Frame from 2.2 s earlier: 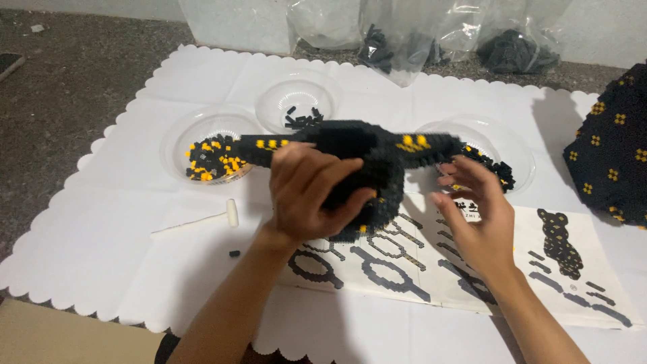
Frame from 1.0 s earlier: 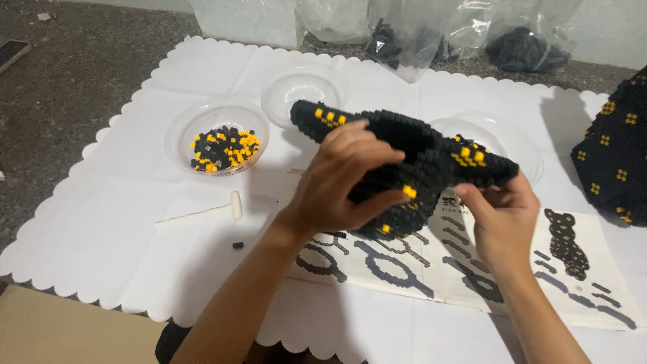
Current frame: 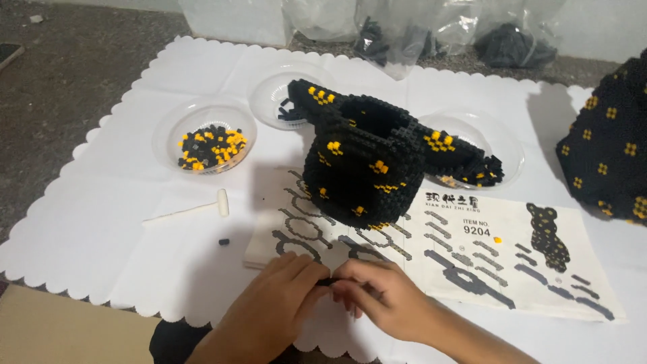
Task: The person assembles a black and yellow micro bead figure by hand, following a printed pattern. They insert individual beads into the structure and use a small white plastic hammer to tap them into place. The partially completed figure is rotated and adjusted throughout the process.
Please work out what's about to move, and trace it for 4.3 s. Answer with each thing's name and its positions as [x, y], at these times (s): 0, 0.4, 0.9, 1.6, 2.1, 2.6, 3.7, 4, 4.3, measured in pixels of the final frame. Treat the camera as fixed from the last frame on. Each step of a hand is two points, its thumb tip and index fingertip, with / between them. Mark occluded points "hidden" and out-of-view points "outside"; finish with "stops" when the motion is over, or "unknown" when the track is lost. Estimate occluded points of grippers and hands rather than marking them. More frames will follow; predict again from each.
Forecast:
thin black bead strip: [326, 282] [324, 285] [325, 283] hidden hidden [375, 236] [373, 221] [379, 219] [384, 221]
left hand: [325, 289]/[324, 286] [319, 293]/[325, 282] [321, 284]/[331, 274] [327, 299]/[340, 305] [332, 296]/[348, 303] [382, 244]/[373, 229] [381, 229]/[383, 206] [381, 224]/[379, 226] [388, 226]/[382, 226]
right hand: [340, 280]/[339, 299] [340, 280]/[333, 295] [341, 278]/[331, 293] [352, 302]/[354, 323] [357, 296]/[363, 319] [394, 235]/[387, 217] [405, 232]/[411, 201] [403, 226]/[396, 209] [400, 224]/[391, 216]

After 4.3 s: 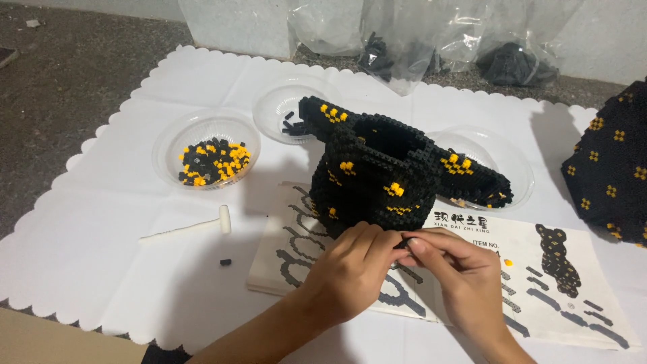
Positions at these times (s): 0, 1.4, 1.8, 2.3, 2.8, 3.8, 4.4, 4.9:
black and yellow bead figure: [378, 172] [378, 172] [378, 172] [392, 178] [385, 179] [376, 195] [374, 181] [373, 187]
thin black bead strip: [402, 244] [283, 219] stops
small black bead: hidden [420, 204] [413, 190] [401, 171] [388, 148] hidden hidden [377, 192]
left hand: [404, 248]/[398, 247] [358, 210]/[345, 179] [475, 157]/[473, 139] [418, 139]/[418, 138] [387, 154]/[395, 146] [387, 227]/[389, 220] [359, 165]/[360, 160] [369, 194]/[370, 192]
right hand: [413, 245]/[404, 236] [434, 210]/[425, 205] [472, 150]/[471, 149] [462, 156]/[466, 100] [418, 182]/[410, 130] [418, 257]/[389, 207] [412, 187]/[391, 153] [419, 210]/[391, 172]

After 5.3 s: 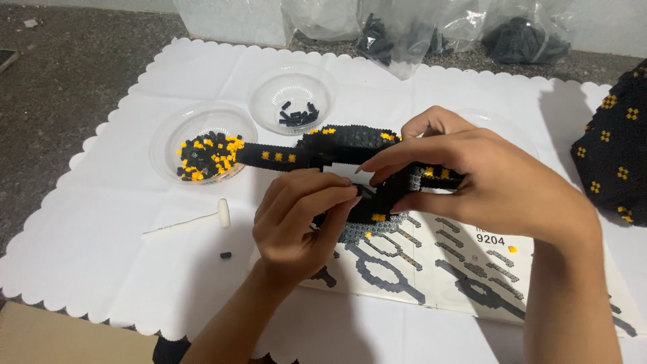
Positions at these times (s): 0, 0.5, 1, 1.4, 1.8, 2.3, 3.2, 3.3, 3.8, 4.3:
black and yellow bead figure: [359, 179] [355, 180] [348, 182] [349, 180] [350, 179] [350, 177] [353, 176] [354, 176] [354, 177] [357, 192]
left hand: [352, 191]/[351, 193] [363, 212]/[367, 213] [373, 223]/[379, 229] [375, 228]/[379, 234] [371, 228]/[381, 231] [373, 229]/[383, 233] [365, 238]/[387, 228] [367, 238]/[387, 230] [369, 233]/[394, 222] [277, 242]/[296, 187]
right hand: [396, 211]/[367, 176] [402, 218]/[370, 174] [405, 233]/[384, 211] [402, 234]/[369, 197] [404, 234]/[369, 193] [405, 232]/[372, 192] [410, 237]/[377, 201] [408, 236]/[376, 198] [405, 237]/[375, 197] [414, 236]/[367, 196]

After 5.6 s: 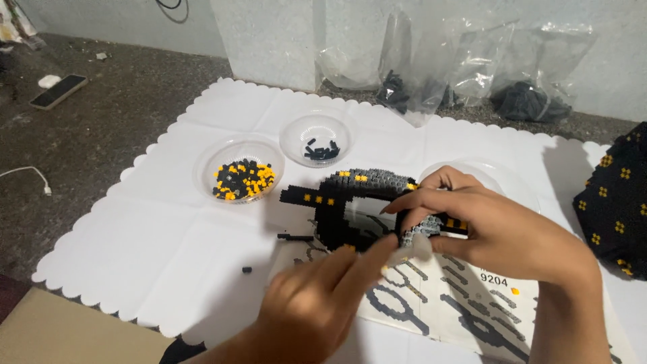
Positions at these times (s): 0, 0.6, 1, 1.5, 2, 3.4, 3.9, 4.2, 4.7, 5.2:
black and yellow bead figure: [368, 212] [367, 213] [368, 210] [370, 210] [398, 199] stops
small white plastic hammer: [406, 253] [402, 249] [404, 243] [385, 228] [407, 152] [393, 170] [397, 173] [402, 183] stops
left hand: [375, 275]/[390, 240] [365, 264]/[387, 238] [368, 264]/[387, 234] [357, 247]/[370, 229] [391, 165]/[383, 171] [380, 187]/[386, 175] [382, 191]/[387, 178] [385, 199]/[395, 177] [384, 196]/[392, 184] [386, 196]/[394, 187]
right hand: [427, 243]/[391, 219] [423, 245]/[403, 235] [424, 244]/[402, 231] [413, 237]/[397, 225] [421, 197]/[426, 153] [432, 193]/[407, 171] [433, 202]/[408, 173] [435, 206]/[414, 173] [435, 202]/[410, 156] [422, 192]/[401, 165]

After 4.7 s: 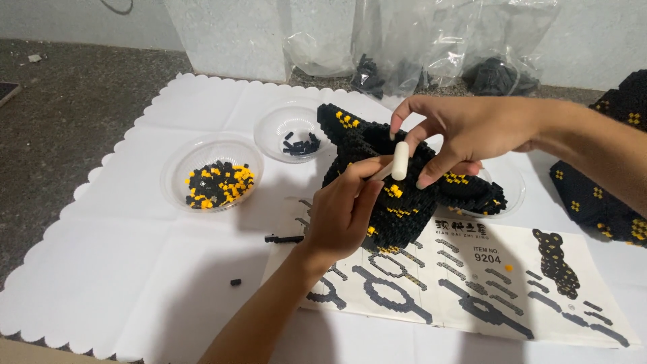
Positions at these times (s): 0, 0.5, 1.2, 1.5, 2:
right hand: [426, 183]/[395, 138] [412, 175]/[386, 148] [436, 181]/[394, 144] [431, 182]/[397, 150] [436, 184]/[398, 154]

